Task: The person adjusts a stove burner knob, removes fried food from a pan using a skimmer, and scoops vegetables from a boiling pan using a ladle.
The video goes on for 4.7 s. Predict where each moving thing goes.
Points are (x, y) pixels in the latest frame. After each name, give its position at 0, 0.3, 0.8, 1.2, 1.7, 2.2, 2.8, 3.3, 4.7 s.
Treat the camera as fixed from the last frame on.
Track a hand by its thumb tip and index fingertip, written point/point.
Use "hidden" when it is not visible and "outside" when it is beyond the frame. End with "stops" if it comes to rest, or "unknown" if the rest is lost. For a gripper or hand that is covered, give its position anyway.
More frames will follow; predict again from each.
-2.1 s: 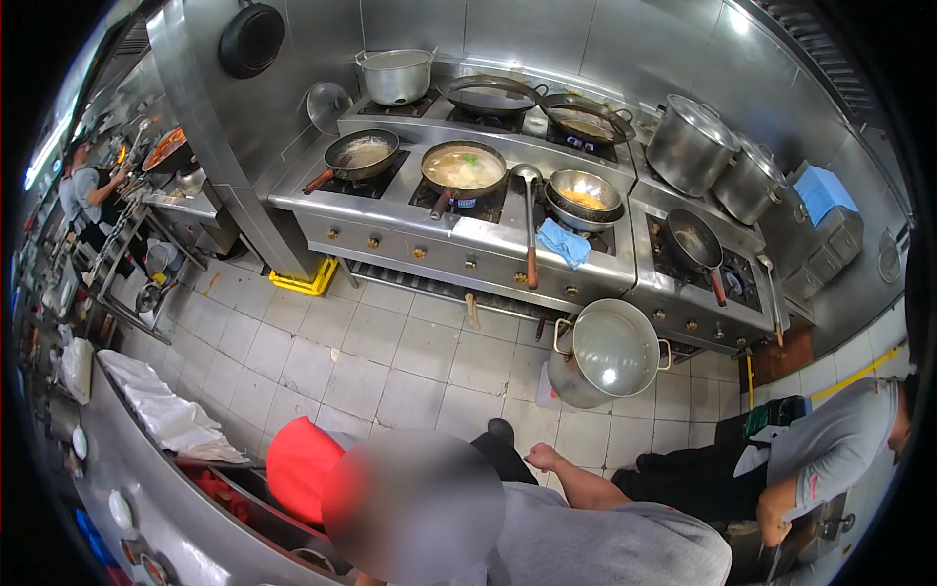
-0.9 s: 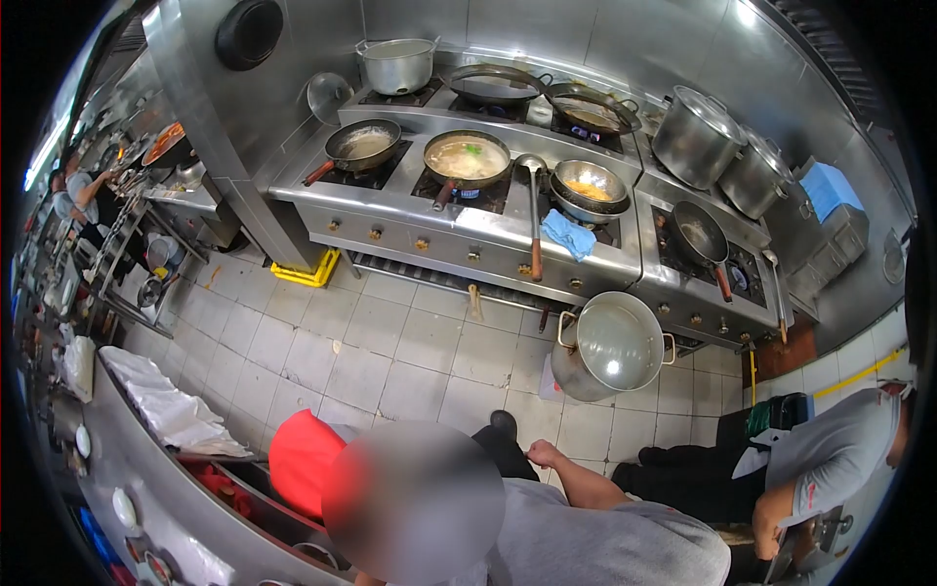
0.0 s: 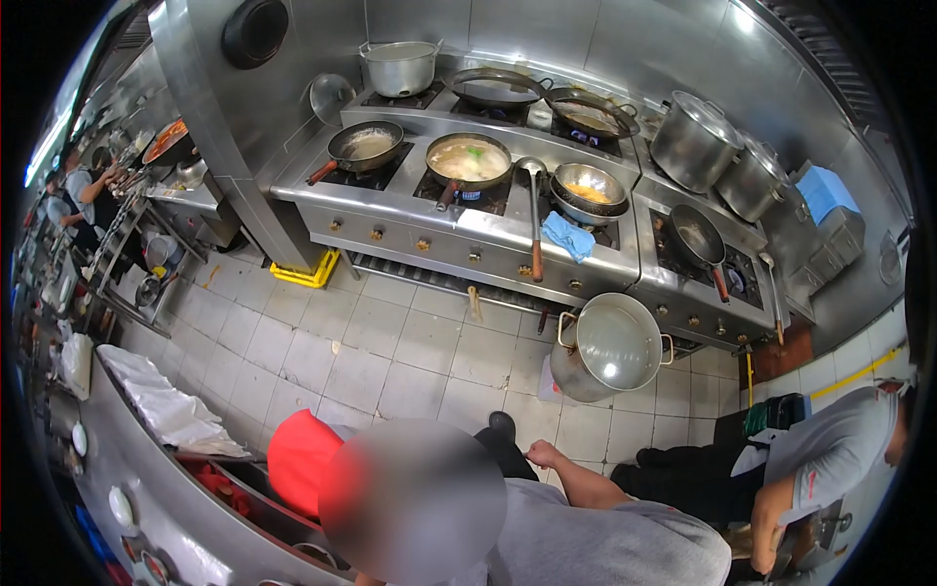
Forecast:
mesh skimmer with wooden handle: (587, 114) (587, 114) (587, 114) (587, 114) (587, 114) (587, 114) (597, 105) (638, 98) (607, 103)
left hand: (396, 515)/(397, 512) (395, 515)/(396, 511) (397, 514)/(398, 511) (400, 512)/(401, 510) (399, 485)/(401, 486) (395, 438)/(398, 440) (437, 405)/(439, 407) (425, 401)/(430, 401) (446, 411)/(445, 412)
right hand: (524, 455)/(532, 460) (524, 454)/(532, 457) (524, 452)/(532, 454) (529, 453)/(537, 458) (535, 431)/(538, 438) (606, 177)/(590, 186) (613, 120)/(609, 122) (650, 134)/(646, 134) (627, 135)/(624, 138)

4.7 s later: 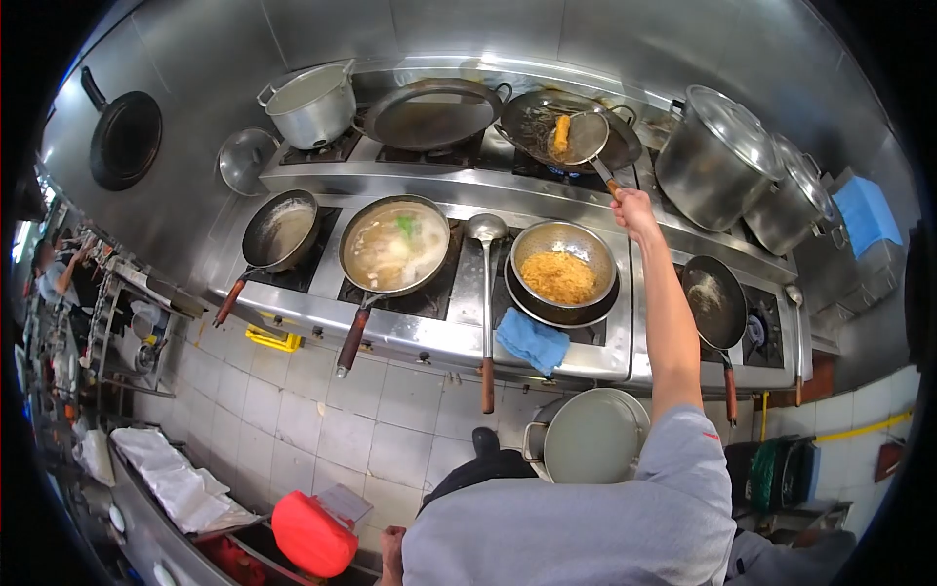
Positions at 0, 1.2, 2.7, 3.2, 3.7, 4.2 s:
mesh skimmer with wooden handle: (584, 138) (599, 138) (578, 130) (602, 72) (591, 120) (577, 220)
golden fried food piece: (561, 135) (550, 135) (564, 119) (586, 54) (575, 105) (562, 203)
left hand: (402, 532)/(403, 531) (405, 526)/(406, 526) (391, 541)/(392, 540) (381, 550)/(384, 549) (386, 550)/(388, 549) (389, 553)/(392, 551)
right hand: (618, 190)/(613, 195) (633, 183)/(631, 189) (603, 200)/(597, 204) (632, 153)/(626, 157) (623, 207)/(618, 213) (623, 332)/(616, 331)

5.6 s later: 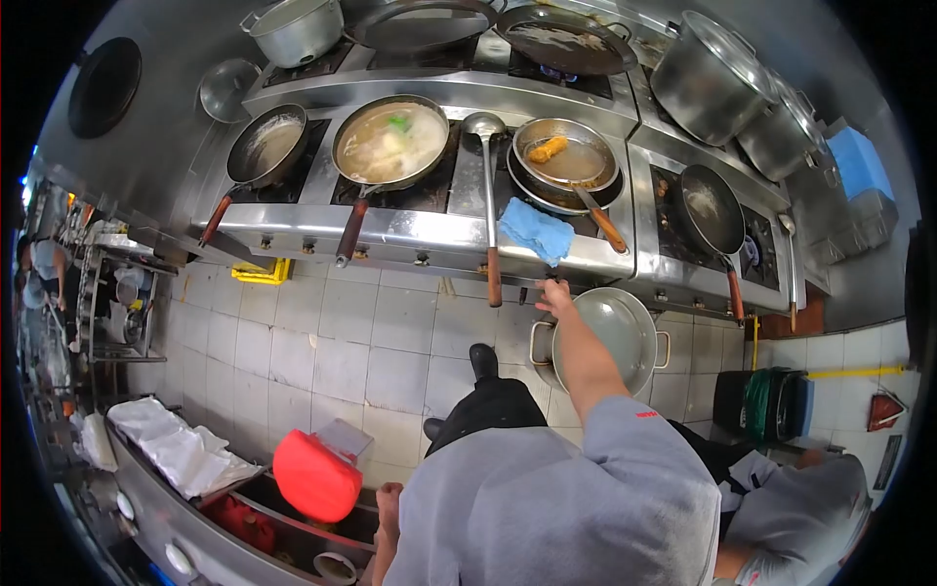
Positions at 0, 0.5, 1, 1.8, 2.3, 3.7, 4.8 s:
brass stove burner knob: (552, 283) (553, 281) (551, 281) (551, 281) (552, 285) (550, 279) (566, 316)
left hand: (395, 488)/(399, 486) (395, 482)/(397, 479) (398, 492)/(400, 489) (400, 511)/(401, 510) (415, 521)/(418, 518) (443, 517)/(444, 516) (455, 515)/(457, 511)
right hand: (538, 283)/(553, 281) (545, 283)/(556, 278) (535, 299)/(546, 291) (541, 333)/(537, 327) (542, 301)/(555, 286) (540, 290)/(545, 283) (634, 223)/(620, 220)

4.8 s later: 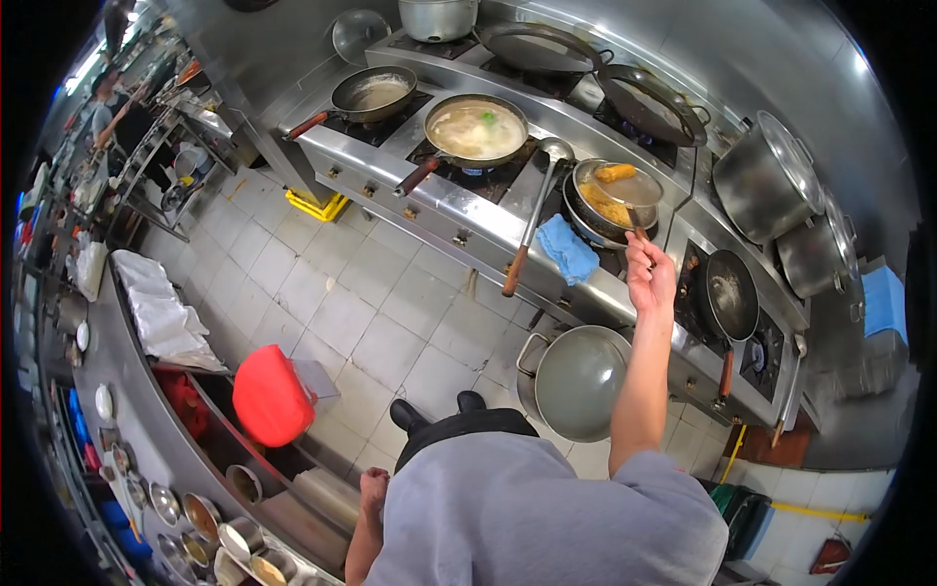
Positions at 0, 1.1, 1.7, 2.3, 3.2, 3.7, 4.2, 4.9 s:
mesh skimmer with wooden handle: (625, 186) (611, 189) (389, 31) (84, 407) (95, 482) (94, 477) (97, 477) (74, 322)
golden fried food piece: (615, 173) (599, 197) (283, 55) (77, 420) (102, 484) (109, 486) (116, 493) (116, 493)
left hand: (384, 477)/(387, 475) (388, 496)/(391, 494) (373, 534)/(376, 531) (394, 530)/(397, 532) (334, 519)/(334, 517) (324, 523)/(322, 520) (330, 523)/(332, 522) (355, 539)/(357, 537)
right hand: (647, 242)/(636, 237) (615, 234)/(617, 238) (324, 194)/(320, 171) (105, 411)/(105, 416) (113, 477)/(112, 476) (110, 470)/(112, 471) (112, 467)/(112, 467) (97, 337)/(98, 341)

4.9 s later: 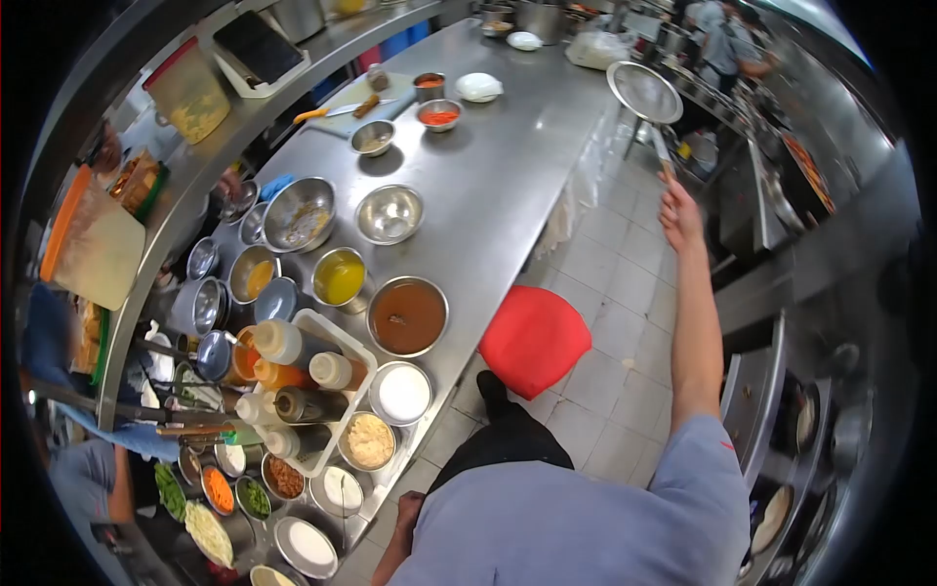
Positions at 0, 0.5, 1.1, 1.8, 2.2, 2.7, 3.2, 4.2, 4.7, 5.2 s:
mesh skimmer with wooden handle: (644, 94) (848, 399) outside stops
long steel ladle with wooden handle: (723, 582) (723, 582) (723, 582) (723, 582) (716, 575) (719, 585) (736, 570) (752, 554) stops
left hand: (423, 499)/(424, 497) (428, 506)/(426, 504) (538, 509)/(536, 508) (559, 480)/(556, 480) (542, 483)/(541, 483) (502, 479)/(499, 479) (562, 442)/(561, 442) (617, 429)/(617, 430) (617, 448)/(615, 449) (610, 446)/(609, 449)
right hand: (674, 183)/(663, 177) (802, 506)/(801, 494) outside outside (677, 573)/(675, 580) (701, 580)/(697, 581) (731, 567)/(726, 569) (753, 554)/(750, 552) (755, 554)/(756, 550) (751, 558)/(748, 556)

